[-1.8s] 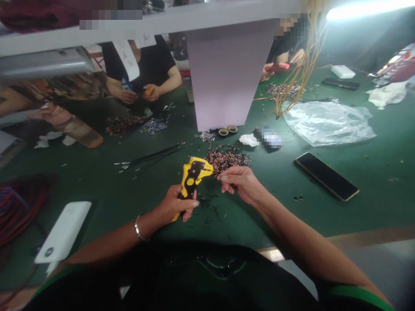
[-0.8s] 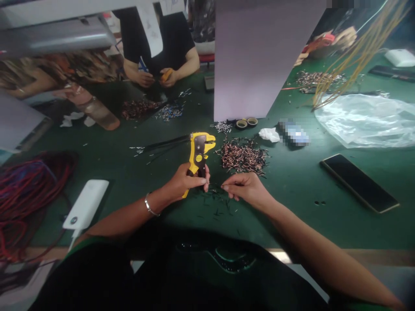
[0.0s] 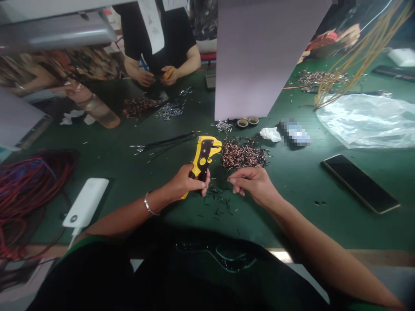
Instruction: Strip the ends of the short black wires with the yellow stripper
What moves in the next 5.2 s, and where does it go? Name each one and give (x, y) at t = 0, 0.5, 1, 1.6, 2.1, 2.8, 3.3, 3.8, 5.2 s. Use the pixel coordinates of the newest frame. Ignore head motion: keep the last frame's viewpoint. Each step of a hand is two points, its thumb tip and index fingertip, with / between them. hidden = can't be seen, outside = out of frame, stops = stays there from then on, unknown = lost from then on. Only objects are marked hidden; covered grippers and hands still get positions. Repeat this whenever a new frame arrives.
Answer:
yellow and black wire stripper: (202, 161) (202, 160) (206, 165) (212, 169) (219, 167) (221, 167) (219, 163) (217, 156) (221, 165)
short black wire: (226, 180) (232, 170) (238, 166) (234, 171) (234, 171) (236, 170) (234, 168) (241, 159) (245, 158)
left hand: (208, 186)/(208, 178) (202, 186)/(210, 173) (204, 193)/(215, 179) (213, 197)/(221, 183) (220, 194)/(226, 182) (226, 189)/(225, 182) (226, 184)/(220, 180) (217, 182)/(226, 173) (220, 192)/(226, 186)
right hand: (229, 181)/(229, 182) (237, 170)/(237, 172) (243, 166)/(241, 168) (238, 175)/(231, 177) (239, 176)/(229, 176) (242, 175)/(234, 178) (241, 173)/(232, 175) (246, 163)/(240, 163) (249, 163)/(244, 161)

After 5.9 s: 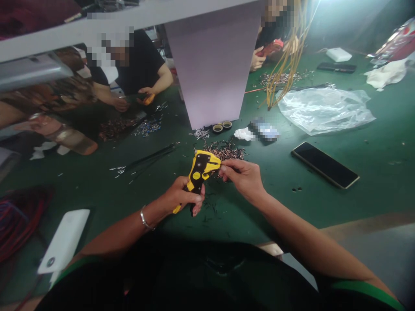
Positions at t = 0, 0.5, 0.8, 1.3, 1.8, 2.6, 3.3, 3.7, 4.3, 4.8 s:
yellow and black wire stripper: (196, 176) (194, 172) (185, 162) (188, 163) (185, 161) (195, 172) (201, 178) (201, 179) (199, 171) (196, 172)
short black wire: (219, 165) (218, 164) (215, 172) (204, 185) (209, 181) (214, 174) (211, 178) (210, 180) (213, 174) (215, 163)
left hand: (203, 201)/(203, 195) (199, 197)/(201, 190) (195, 184)/(196, 177) (200, 184)/(198, 178) (196, 183)/(195, 176) (199, 198)/(207, 183) (207, 202)/(209, 196) (210, 199)/(207, 194) (205, 193)/(205, 185) (196, 197)/(206, 188)
right hand: (223, 168)/(219, 167) (222, 167)/(218, 168) (219, 173)/(214, 175) (210, 187)/(203, 191) (213, 182)/(210, 187) (219, 174)/(216, 181) (215, 178)/(213, 188) (214, 180)/(212, 189) (215, 176)/(212, 180) (220, 168)/(217, 167)

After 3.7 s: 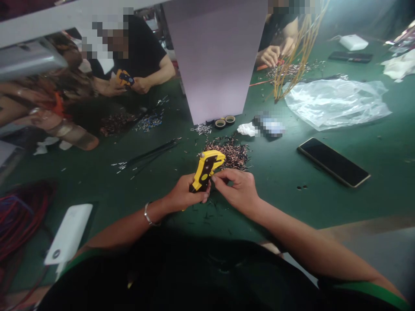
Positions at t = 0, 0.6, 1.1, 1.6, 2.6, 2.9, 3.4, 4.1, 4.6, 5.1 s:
yellow and black wire stripper: (203, 175) (200, 167) (197, 168) (197, 170) (197, 172) stops
short black wire: (211, 176) (215, 171) (218, 160) (221, 162) stops
left hand: (212, 196)/(208, 191) (206, 190)/(207, 182) (197, 194)/(207, 185) (194, 196)/(207, 188) (194, 200)/(207, 191) (193, 200)/(207, 190) (193, 200)/(206, 192) (195, 200)/(206, 192) (196, 200)/(206, 193) (199, 199)/(206, 193)
right hand: (216, 176)/(214, 186) (218, 172)/(214, 176) (222, 164)/(219, 163) (223, 163)/(226, 164) (225, 165)/(223, 164) (225, 166)/(224, 163) (224, 166)/(224, 163) stops

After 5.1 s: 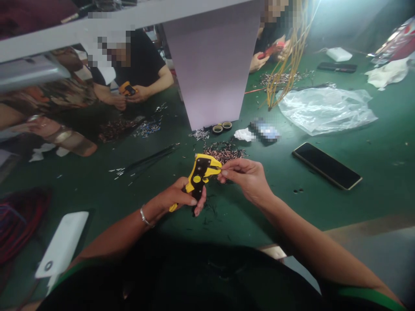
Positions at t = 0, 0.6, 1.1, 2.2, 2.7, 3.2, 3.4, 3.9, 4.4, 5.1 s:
yellow and black wire stripper: (197, 180) (195, 180) (198, 181) (197, 178) (191, 172) (195, 173) (195, 173) (194, 171) (196, 175) (200, 180)
short black wire: (219, 169) (218, 170) (220, 170) (220, 170) (218, 169) (218, 169) (219, 167) (217, 169) (216, 170) (211, 178)
left hand: (197, 205)/(204, 199) (200, 205)/(204, 199) (202, 206)/(206, 199) (205, 203)/(203, 198) (198, 198)/(205, 188) (196, 199)/(207, 187) (196, 199)/(207, 187) (195, 198)/(206, 186) (198, 203)/(208, 189) (206, 208)/(210, 201)
right hand: (222, 173)/(224, 171) (222, 172)/(224, 170) (222, 172)/(224, 170) (223, 172)/(225, 170) (223, 171)/(226, 169) (221, 171)/(224, 170) (221, 169)/(224, 169) (219, 170)/(221, 173) (219, 172)/(220, 176) (217, 180)/(212, 184)

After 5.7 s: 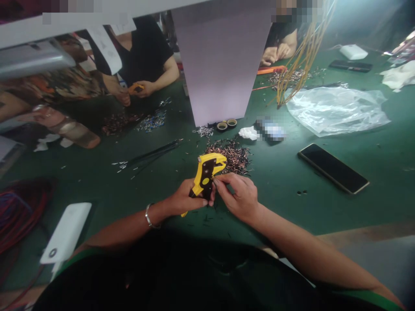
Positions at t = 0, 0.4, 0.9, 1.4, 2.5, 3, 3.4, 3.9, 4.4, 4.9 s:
yellow and black wire stripper: (204, 181) (204, 181) (204, 180) (205, 178) (204, 177) (204, 178) (205, 179) (204, 179) (205, 176) (194, 168)
left hand: (210, 204)/(212, 200) (210, 201)/(210, 199) (212, 201)/(208, 196) (214, 199)/(208, 194) (212, 203)/(214, 193) (212, 202)/(213, 191) (211, 201)/(211, 196) (212, 198)/(209, 195) (214, 194)/(207, 190) (200, 186)/(206, 179)
right hand: (218, 181)/(214, 186) (217, 183)/(213, 186) (217, 183)/(212, 187) (217, 181)/(213, 184) (218, 175)/(218, 181) (218, 176)/(218, 182) (217, 178)/(216, 185) (216, 178)/(216, 184) (215, 177)/(217, 183) (217, 171)/(219, 174)

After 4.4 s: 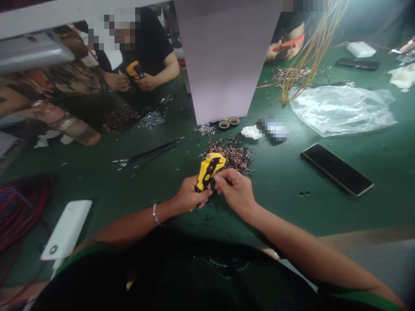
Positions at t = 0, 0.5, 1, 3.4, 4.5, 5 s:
yellow and black wire stripper: (206, 175) (196, 167) (197, 172) (208, 209) (185, 165) (190, 165)
short black wire: (215, 176) (217, 171) (216, 146) hidden hidden hidden
short black wire: hidden hidden hidden hidden (226, 183) (207, 187)
left hand: (215, 194)/(208, 190) (201, 186)/(207, 179) (201, 192)/(209, 186) (196, 232)/(209, 228) (183, 189)/(196, 180) (189, 190)/(202, 180)
right hand: (217, 176)/(218, 183) (218, 170)/(221, 173) (218, 146)/(218, 144) unknown

